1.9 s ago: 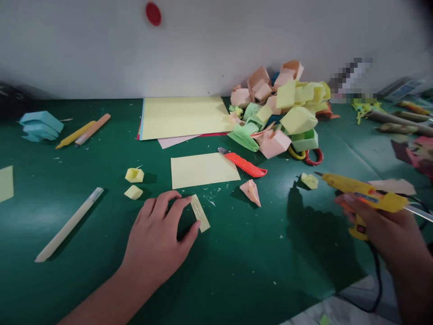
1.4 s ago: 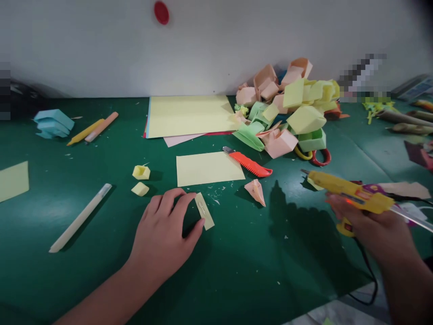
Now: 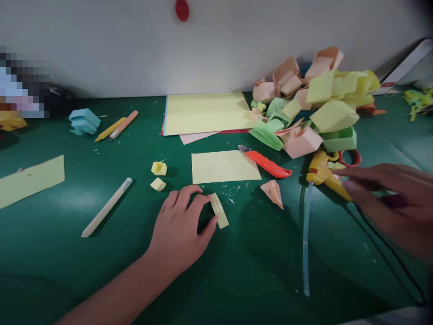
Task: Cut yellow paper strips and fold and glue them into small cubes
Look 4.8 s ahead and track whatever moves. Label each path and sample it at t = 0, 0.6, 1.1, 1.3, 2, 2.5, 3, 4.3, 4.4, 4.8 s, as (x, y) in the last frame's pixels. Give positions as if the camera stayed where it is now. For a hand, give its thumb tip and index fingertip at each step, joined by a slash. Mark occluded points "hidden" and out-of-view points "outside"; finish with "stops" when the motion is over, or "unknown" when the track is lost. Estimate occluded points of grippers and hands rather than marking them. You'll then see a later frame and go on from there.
small yellow paper strip: (219, 210) (218, 213) (219, 213) (219, 214) (223, 219) (222, 217) (221, 211) (220, 214) stops
left hand: (210, 214)/(209, 200) (207, 216)/(209, 204) (207, 216)/(209, 204) (207, 216)/(210, 203) (208, 208)/(212, 209) (210, 210)/(215, 209) (210, 206)/(214, 202) (204, 209)/(218, 214) stops

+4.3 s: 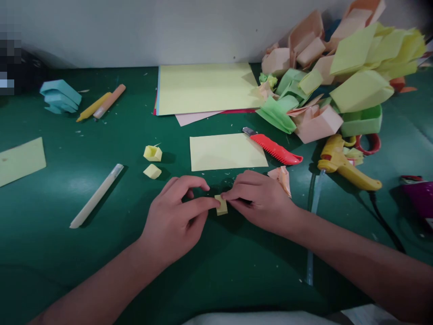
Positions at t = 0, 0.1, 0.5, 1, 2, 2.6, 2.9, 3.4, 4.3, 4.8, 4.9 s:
left hand: (203, 200)/(219, 204) (205, 200)/(219, 204) (211, 205)/(220, 204) (215, 206)/(220, 205) (217, 205)/(221, 202) (217, 206)/(222, 202) (215, 206)/(219, 205) (216, 212)/(219, 213) (219, 218)/(222, 214) (218, 217)/(221, 220) (217, 217)/(221, 218)
right hand: (232, 194)/(224, 202) (232, 194)/(224, 202) (232, 198)/(226, 203) (233, 200)/(229, 206) (232, 198)/(224, 198) (230, 200)/(224, 199) (230, 201)/(224, 199) (230, 204)/(224, 201) stops

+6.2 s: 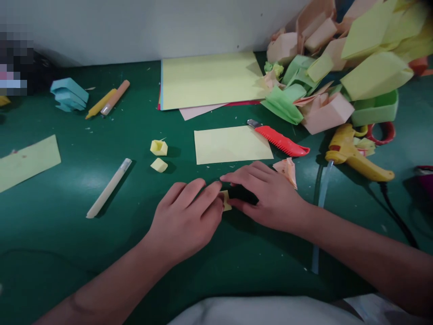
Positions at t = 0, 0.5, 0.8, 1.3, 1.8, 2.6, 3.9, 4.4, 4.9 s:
red utility knife: (279, 140) (279, 140) (279, 140) (275, 137) (256, 187) (258, 191) (258, 190) (259, 192) (260, 194)
left hand: (220, 205)/(220, 202) (225, 214)/(228, 205) (218, 208)/(227, 201) (205, 190)/(216, 181) (193, 190)/(216, 184) (191, 188)/(213, 192) stops
right hand: (233, 197)/(223, 182) (232, 198)/(221, 180) (268, 154)/(263, 138) (274, 143)/(269, 124) (278, 187)/(243, 194) (284, 190)/(243, 197) (276, 191)/(244, 198) (281, 192)/(244, 200) (279, 192)/(244, 202)

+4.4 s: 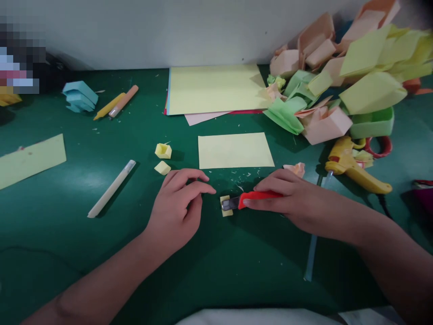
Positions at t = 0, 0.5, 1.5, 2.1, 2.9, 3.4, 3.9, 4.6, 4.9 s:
small yellow paper strip: (227, 206) (227, 206) (227, 206) (227, 206) (229, 212) (198, 183) (181, 193) (197, 194) (197, 194)
red utility knife: (260, 199) (261, 201) (258, 193) (261, 187) (273, 165) (292, 158) (297, 189) (276, 214) (274, 220)
left hand: (194, 190)/(214, 193) (193, 190)/(213, 193) (195, 188)/(213, 191) (202, 193)/(216, 190) (220, 200)/(224, 202) (186, 171)/(189, 173) (175, 180)/(173, 184) (215, 201)/(216, 192) (218, 205)/(222, 205)
right hand: (281, 200)/(245, 206) (280, 200)/(245, 208) (280, 196)/(238, 197) (273, 191)/(244, 188) (286, 174)/(261, 161) (294, 166)/(275, 148) (299, 173)/(275, 166) (278, 200)/(253, 198) (268, 204)/(247, 205)

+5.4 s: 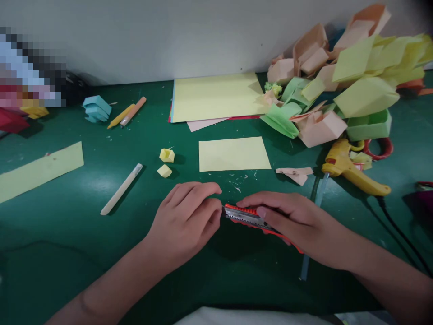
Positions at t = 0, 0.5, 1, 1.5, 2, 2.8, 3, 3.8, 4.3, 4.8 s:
red utility knife: (261, 222) (276, 182) (277, 168) (277, 168) (276, 169) (275, 169) (275, 169) (273, 171) stops
left hand: (214, 208)/(218, 210) (196, 198)/(202, 198) (195, 201)/(216, 197) (197, 207)/(218, 206) (200, 214)/(216, 213) (188, 205)/(209, 204) (192, 211)/(217, 205) (197, 214)/(220, 199) (199, 219)/(218, 210) (210, 218)/(227, 204)
right hand: (256, 209)/(238, 210) (280, 174)/(264, 171) (283, 167)/(273, 163) (283, 170)/(272, 163) (283, 170)/(272, 164) (282, 170)/(271, 163) (282, 171)/(271, 163) (279, 171)/(268, 166) stops

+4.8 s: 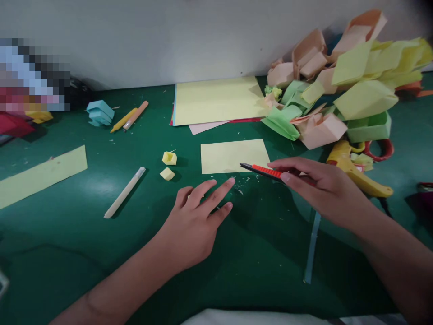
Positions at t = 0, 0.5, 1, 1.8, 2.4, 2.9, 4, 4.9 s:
small yellow paper strip: (197, 196) (197, 196) (197, 196) (195, 194) (191, 190) (192, 189) (195, 196) (200, 211)
red utility knife: (274, 174) (272, 175) (275, 178) (266, 183) (221, 190) (261, 183) (288, 154) (254, 171)
left hand: (213, 220)/(230, 207) (213, 219)/(231, 203) (210, 213)/(223, 209) (190, 196)/(198, 185) (186, 192)/(195, 190) (187, 193)/(195, 190) (190, 196)/(194, 197) (193, 216)/(199, 218)
right hand: (281, 175)/(270, 168) (280, 176)/(269, 168) (281, 175)/(269, 169) (275, 191)/(261, 176) (239, 191)/(223, 192) (274, 182)/(259, 177) (292, 167)/(285, 144) (227, 226)/(220, 204)

